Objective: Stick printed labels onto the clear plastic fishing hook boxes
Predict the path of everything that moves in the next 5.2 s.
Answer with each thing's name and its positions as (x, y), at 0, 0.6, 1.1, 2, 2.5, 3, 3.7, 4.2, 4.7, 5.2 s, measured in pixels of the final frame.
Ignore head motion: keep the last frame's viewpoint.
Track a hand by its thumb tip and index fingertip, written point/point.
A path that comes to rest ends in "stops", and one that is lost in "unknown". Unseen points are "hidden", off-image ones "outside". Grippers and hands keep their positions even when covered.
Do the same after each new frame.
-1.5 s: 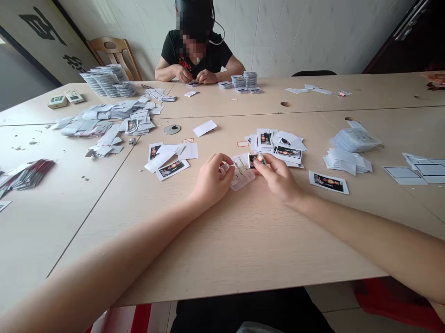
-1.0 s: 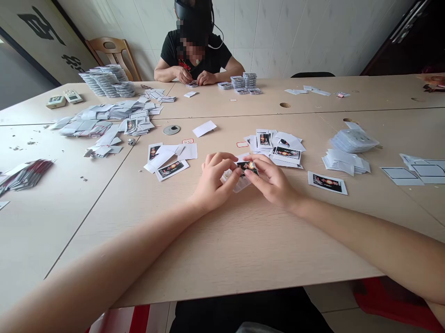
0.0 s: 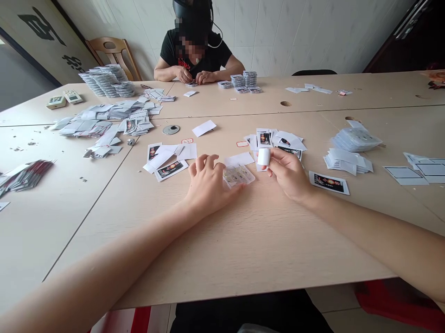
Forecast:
black printed label: (264, 157) (252, 170) (251, 168) (246, 170) (244, 172) (246, 166) (245, 164) (245, 164) (244, 165) (244, 169)
left hand: (244, 186)/(227, 170) (242, 187)/(238, 161) (258, 183)/(236, 163) (238, 180)/(235, 183) (238, 178)/(236, 178) (237, 169)/(236, 171) (238, 164)/(232, 170) (239, 164)/(233, 169) (238, 164)/(232, 172) (238, 166)/(231, 173)
right hand: (262, 158)/(261, 165) (252, 168)/(253, 176) (250, 168)/(256, 176) (251, 166)/(254, 179) (250, 169)/(251, 169) (251, 165)/(257, 173) (253, 162)/(257, 169) (254, 161)/(259, 171) (254, 162)/(261, 173) (254, 164)/(263, 174)

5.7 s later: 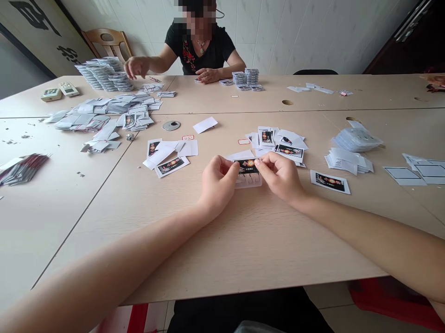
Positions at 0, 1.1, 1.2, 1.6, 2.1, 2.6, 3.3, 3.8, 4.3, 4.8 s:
left hand: (238, 164)/(233, 171) (236, 165)/(232, 172) (236, 165)/(232, 172) (236, 165)/(232, 172) (236, 165)/(232, 172) (237, 167)/(234, 172) (236, 164)/(232, 169) (239, 164)/(230, 166) (238, 158)/(236, 164) (246, 171)/(242, 158)
right hand: (256, 162)/(266, 173) (256, 163)/(266, 173) (256, 163)/(266, 173) (256, 162)/(266, 173) (256, 163)/(265, 173) (256, 163)/(267, 174) (256, 162)/(276, 175) (259, 162)/(280, 175) (260, 162)/(281, 173) (262, 158)/(282, 171)

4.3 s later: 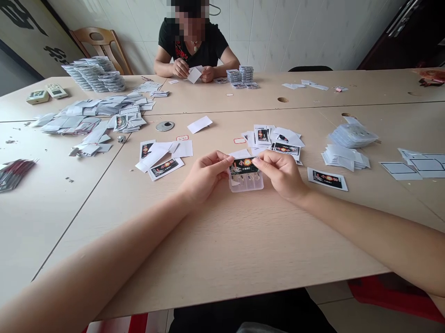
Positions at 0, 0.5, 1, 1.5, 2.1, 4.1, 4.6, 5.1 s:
black printed label: (243, 166) (247, 162) (245, 159) (247, 161) (252, 164) (252, 172) (243, 159) (244, 160)
clear plastic fishing hook box: (245, 177) (251, 172) (249, 170) (248, 170) (254, 174) (254, 181) (246, 165) (246, 165)
left hand: (233, 159)/(232, 165) (242, 171)/(238, 158) (241, 169)/(237, 159) (243, 171)/(237, 162) (244, 169)/(242, 160) (249, 178)/(250, 165) (244, 170)/(237, 166) (245, 173)/(239, 168)
right hand: (256, 161)/(277, 173) (258, 157)/(278, 170) (255, 164)/(272, 169) (248, 167)/(255, 150) (263, 151)/(249, 152) (269, 156)/(255, 150) (255, 159)/(261, 155) (255, 157)/(261, 159)

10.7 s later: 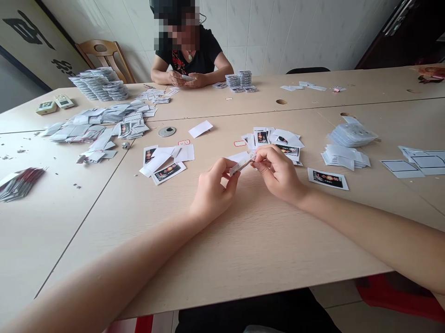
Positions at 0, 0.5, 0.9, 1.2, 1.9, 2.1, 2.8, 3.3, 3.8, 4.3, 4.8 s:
left hand: (236, 175)/(238, 173) (235, 174)/(236, 170) (234, 172)/(234, 168) (234, 171)/(234, 168) (230, 168)/(230, 166) (231, 169)/(231, 166) (242, 173)/(238, 169) (243, 171)/(239, 165) (242, 171)/(241, 164) (236, 163)/(237, 158) (236, 163)/(236, 163)
right hand: (257, 163)/(259, 167) (255, 164)/(257, 169) (255, 165)/(255, 169) (254, 167)/(254, 170) (254, 170)/(254, 173) (253, 170)/(254, 172) (239, 188)/(251, 170) (252, 169)/(251, 165) (258, 163)/(257, 166) (256, 164)/(257, 169) (258, 160)/(259, 166)

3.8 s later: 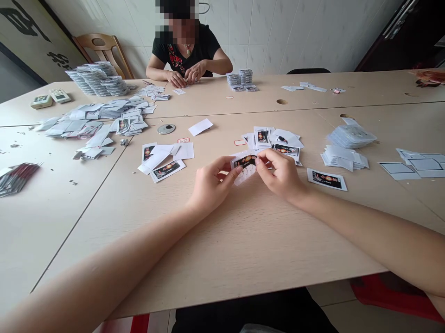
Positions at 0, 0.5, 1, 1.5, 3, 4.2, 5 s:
black printed label: (245, 161) (242, 162) (243, 162) (242, 162) (249, 164) (250, 170) (250, 169)
clear plastic fishing hook box: (244, 168) (241, 167) (243, 166) (242, 166) (252, 173) (252, 179) (252, 178)
left hand: (242, 170)/(240, 163) (236, 162)/(237, 157) (236, 162)/(236, 162) (235, 162)/(235, 161) (245, 165)/(248, 164) (247, 169)/(251, 168) (246, 167)/(252, 164)
right hand: (258, 162)/(257, 166) (256, 163)/(256, 169) (258, 160)/(259, 165) (258, 161)/(259, 169) (266, 157)/(277, 169) (254, 158)/(255, 174) (250, 174)/(245, 160)

